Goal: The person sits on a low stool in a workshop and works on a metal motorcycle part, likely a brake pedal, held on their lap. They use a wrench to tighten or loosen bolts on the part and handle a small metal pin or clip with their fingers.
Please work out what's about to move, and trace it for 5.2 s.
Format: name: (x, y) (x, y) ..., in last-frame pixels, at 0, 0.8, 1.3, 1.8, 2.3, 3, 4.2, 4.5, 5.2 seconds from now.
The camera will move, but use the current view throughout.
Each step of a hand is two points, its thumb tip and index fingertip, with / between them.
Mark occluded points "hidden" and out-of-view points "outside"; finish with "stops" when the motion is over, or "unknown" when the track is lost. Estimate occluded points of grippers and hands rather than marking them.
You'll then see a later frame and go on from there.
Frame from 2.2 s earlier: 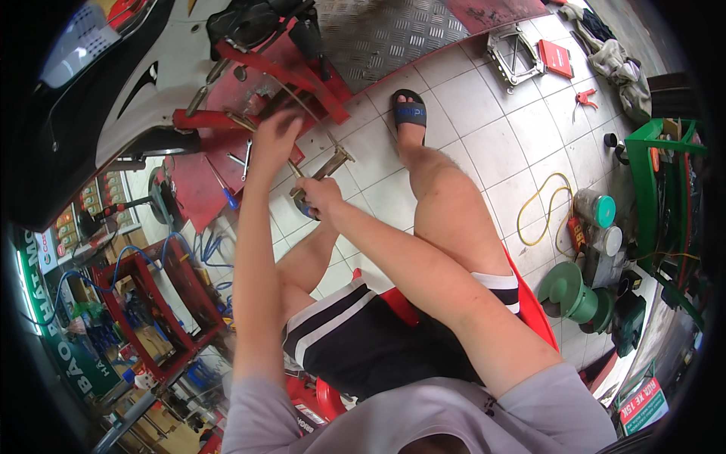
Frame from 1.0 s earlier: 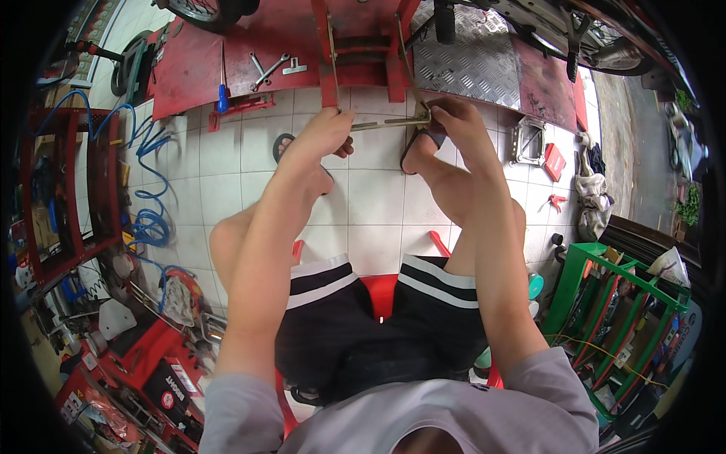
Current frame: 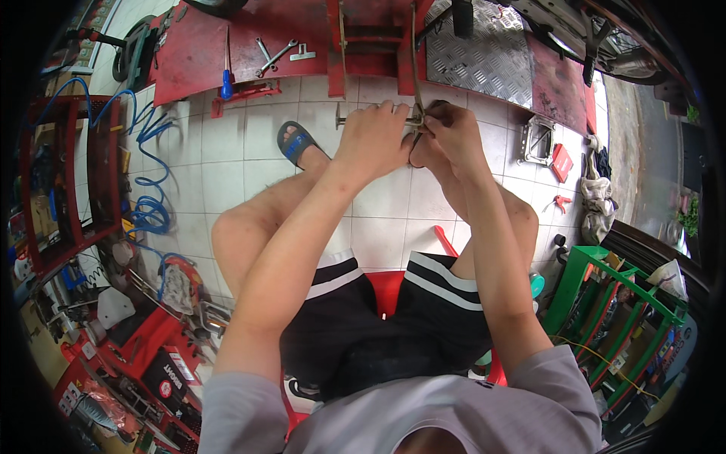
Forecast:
metal pedal bracket with long link arms: (408, 121) (389, 130) (387, 130) (391, 127) (384, 125) (382, 122) stops
left hand: (407, 134)/(397, 119) (388, 131)/(384, 129) (384, 134)/(378, 134) (395, 139)/(390, 136) (377, 130)/(375, 128) (371, 123)/(369, 120) (375, 120)/(380, 99) (371, 117)/(380, 97) (366, 118)/(381, 99)
right hand: (427, 120)/(423, 118) (395, 138)/(399, 131) (391, 139)/(393, 133) (392, 137)/(395, 130) (392, 135)/(388, 128) (387, 133)/(385, 130) stops

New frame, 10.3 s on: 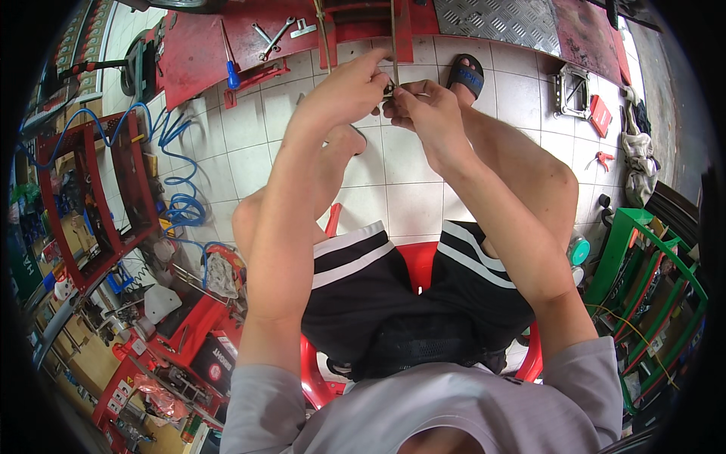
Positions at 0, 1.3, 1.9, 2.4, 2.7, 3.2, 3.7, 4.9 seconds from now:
left hand: (386, 79)/(390, 64) (379, 80)/(387, 86) stops

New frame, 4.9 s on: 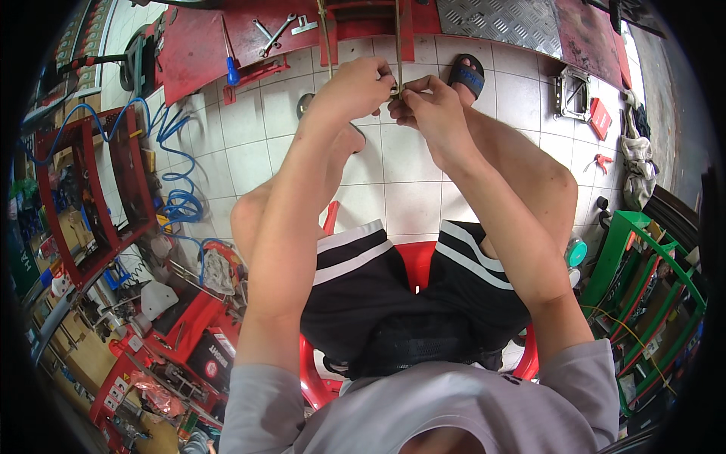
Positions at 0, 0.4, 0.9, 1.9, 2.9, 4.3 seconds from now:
metal pedal bracket with long link arms: (396, 91) (396, 91) (390, 93) (342, 96) (314, 100) (341, 106)
left hand: (389, 79)/(385, 86) (388, 84)/(384, 92) (381, 83)/(371, 91) (373, 75)/(361, 87) (380, 76)/(367, 86) (411, 97)/(398, 88)
right hand: (407, 92)/(403, 92) (408, 91)/(404, 91) (404, 91)/(400, 91) (400, 89)/(397, 92) (448, 72)/(448, 74) (450, 38)/(437, 53)

